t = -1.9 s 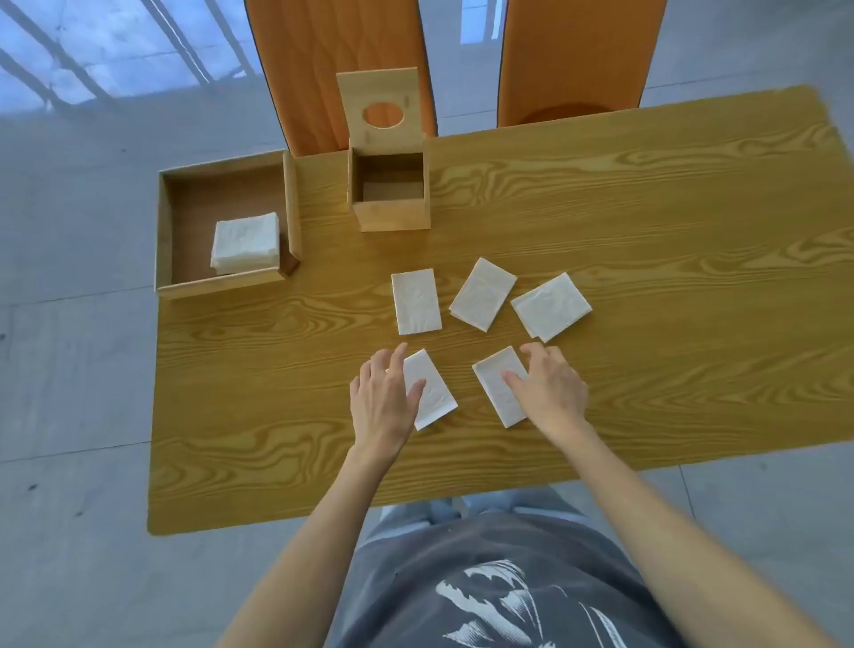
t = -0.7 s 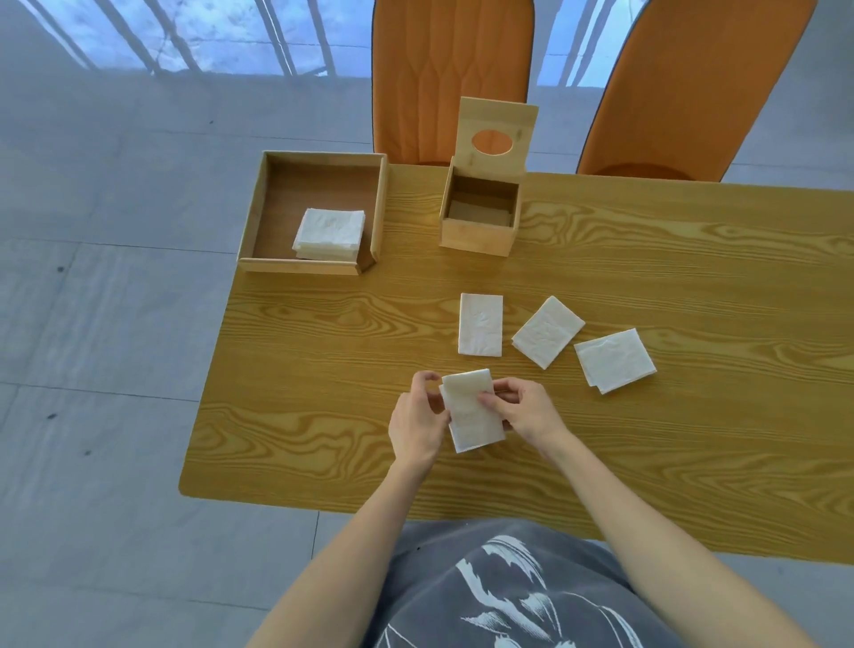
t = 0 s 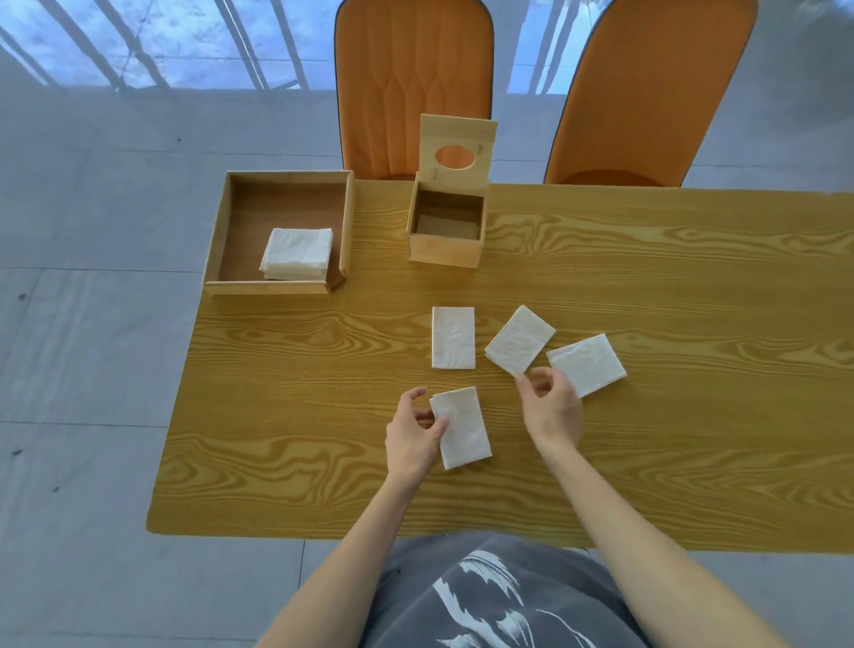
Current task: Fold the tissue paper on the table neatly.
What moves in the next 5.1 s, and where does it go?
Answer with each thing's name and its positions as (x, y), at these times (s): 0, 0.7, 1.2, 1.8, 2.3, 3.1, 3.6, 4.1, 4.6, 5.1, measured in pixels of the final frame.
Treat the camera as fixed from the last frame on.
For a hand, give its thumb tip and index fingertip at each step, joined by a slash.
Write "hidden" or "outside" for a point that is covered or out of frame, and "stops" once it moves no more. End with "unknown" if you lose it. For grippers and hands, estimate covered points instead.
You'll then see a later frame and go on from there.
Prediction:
folded white tissue: (588, 365) (584, 364) (561, 366) (472, 427) (474, 421) (468, 422) (468, 422) (468, 422) hidden hidden
folded white tissue: (519, 341) (519, 341) (519, 341) (519, 341) (519, 341) (519, 341) (511, 341) (528, 345) (467, 419) (464, 419)
left hand: (449, 413)/(425, 389) (459, 414)/(437, 393) (453, 411)/(448, 403) (439, 405)/(449, 402) (449, 411)/(448, 402) (451, 406)/(448, 406) (442, 400)/(438, 399) stops
right hand: (521, 371)/(533, 371) (607, 363)/(618, 366) (579, 352)/(578, 356) (479, 401)/(477, 402) (486, 404)/(498, 385) (502, 385)/(517, 380) (524, 334)/(548, 331) (546, 335)/(549, 330) (466, 398)/(471, 394) (463, 380)/(476, 370)

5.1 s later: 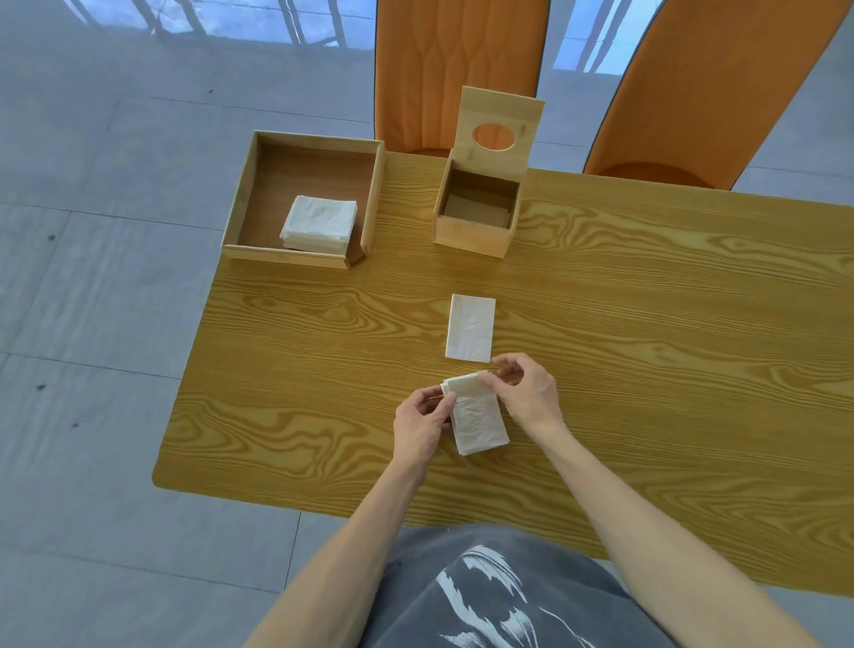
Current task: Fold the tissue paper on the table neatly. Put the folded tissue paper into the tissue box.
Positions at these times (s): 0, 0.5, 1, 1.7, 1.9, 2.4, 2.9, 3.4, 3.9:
folded white tissue: (470, 327) (460, 327) (485, 358) (469, 403) (475, 367) (469, 349) (473, 348) (479, 307) (492, 183)
left hand: (454, 394)/(449, 392) (434, 392)/(431, 389) (418, 382)/(439, 389) (465, 399)/(449, 382) (464, 374)/(456, 353) (447, 364)/(448, 343) (451, 361)/(455, 343) (456, 306)/(459, 292) (468, 174)/(470, 169)
right hand: (479, 375)/(493, 366) (466, 333)/(483, 330) (497, 370)/(508, 356) (474, 412)/(493, 386) (483, 384)/(492, 365) (483, 360)/(484, 345) (484, 361)/(487, 345) (497, 317)/(496, 304) (511, 188)/(513, 181)

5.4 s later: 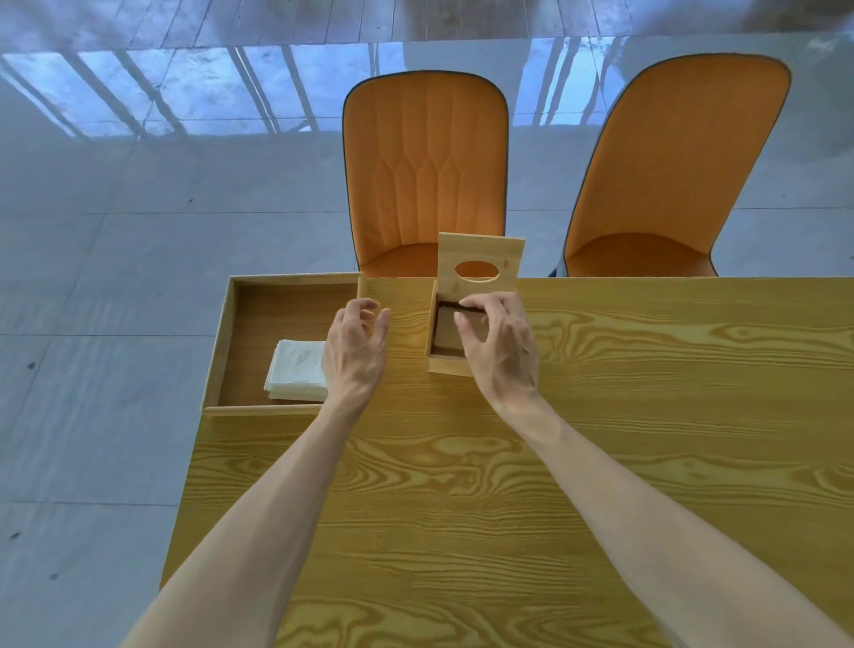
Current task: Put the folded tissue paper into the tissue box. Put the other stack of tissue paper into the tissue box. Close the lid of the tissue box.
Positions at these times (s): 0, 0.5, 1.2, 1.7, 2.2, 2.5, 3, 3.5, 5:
thick stack of white tissues: (298, 369) (298, 369) (305, 369) (304, 369) (299, 350) (341, 346) (478, 324) (472, 324) (477, 331)
left hand: (387, 308)/(374, 305) (270, 339)/(255, 336) (285, 355)/(262, 356) (294, 365)/(287, 375) (282, 344)/(278, 334) (324, 337)/(327, 323) (458, 305)/(447, 290) (453, 298)/(442, 288) (444, 236)/(453, 242)
right hand: (460, 314)/(466, 304) (323, 359)/(321, 368) (320, 369)/(339, 365) (322, 373)/(340, 370) (310, 341)/(349, 334) (364, 338)/(374, 329) (502, 321)/(515, 306) (502, 304)/(505, 324) (532, 238)/(532, 258)

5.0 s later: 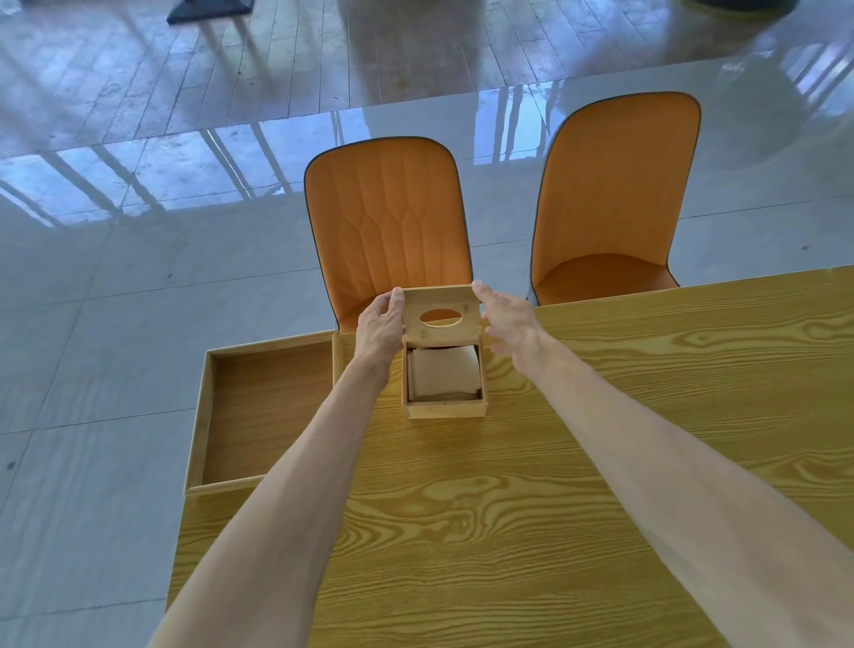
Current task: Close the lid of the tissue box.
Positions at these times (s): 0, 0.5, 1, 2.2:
wooden tissue box lid with oval hole: (440, 315) (439, 323) (441, 343) (442, 367)
left hand: (397, 290)/(408, 294) (396, 302)/(407, 310) (402, 354)/(401, 350) (411, 406)/(402, 406)
right hand: (478, 282)/(484, 297) (476, 298)/(483, 307) (480, 348)/(487, 343) (481, 395)/(487, 388)

